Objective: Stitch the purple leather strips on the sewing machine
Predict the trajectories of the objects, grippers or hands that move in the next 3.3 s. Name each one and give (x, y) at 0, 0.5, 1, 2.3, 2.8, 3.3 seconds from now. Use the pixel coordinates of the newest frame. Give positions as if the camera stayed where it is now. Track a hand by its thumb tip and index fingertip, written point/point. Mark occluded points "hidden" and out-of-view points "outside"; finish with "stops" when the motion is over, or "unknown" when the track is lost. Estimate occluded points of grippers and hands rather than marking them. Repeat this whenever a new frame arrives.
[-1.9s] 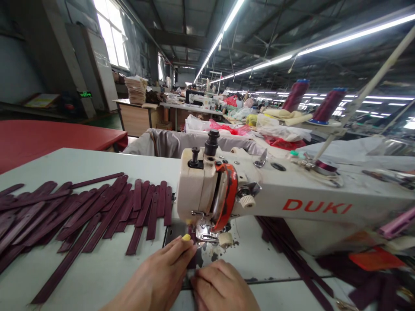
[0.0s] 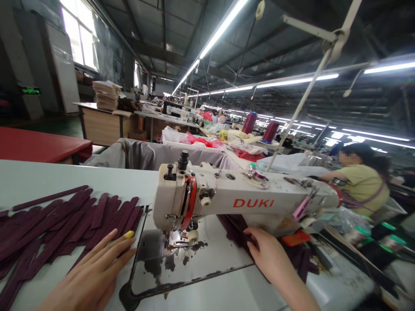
purple leather strip: (248, 239) (217, 259) (164, 293) (164, 254) (166, 244) (148, 246)

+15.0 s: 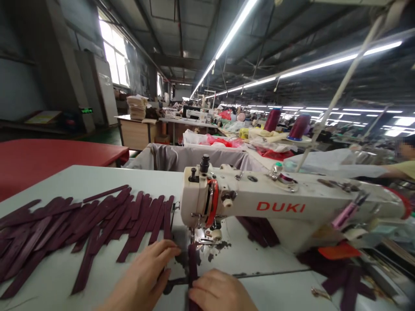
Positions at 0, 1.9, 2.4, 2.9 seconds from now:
purple leather strip: (193, 275) (190, 238) (190, 250) (189, 264)
left hand: (162, 267)/(181, 256) (178, 239)/(190, 240) unknown

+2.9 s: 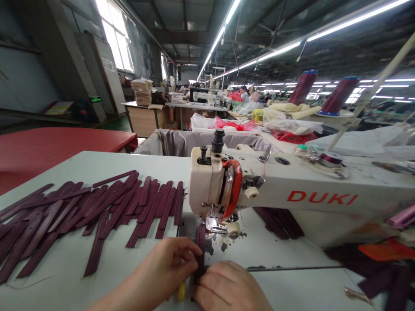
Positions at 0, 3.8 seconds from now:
purple leather strip: (200, 255) (176, 196)
left hand: (197, 261)/(198, 260) (172, 235)/(191, 230)
right hand: (200, 290)/(194, 294) (208, 279)/(199, 278)

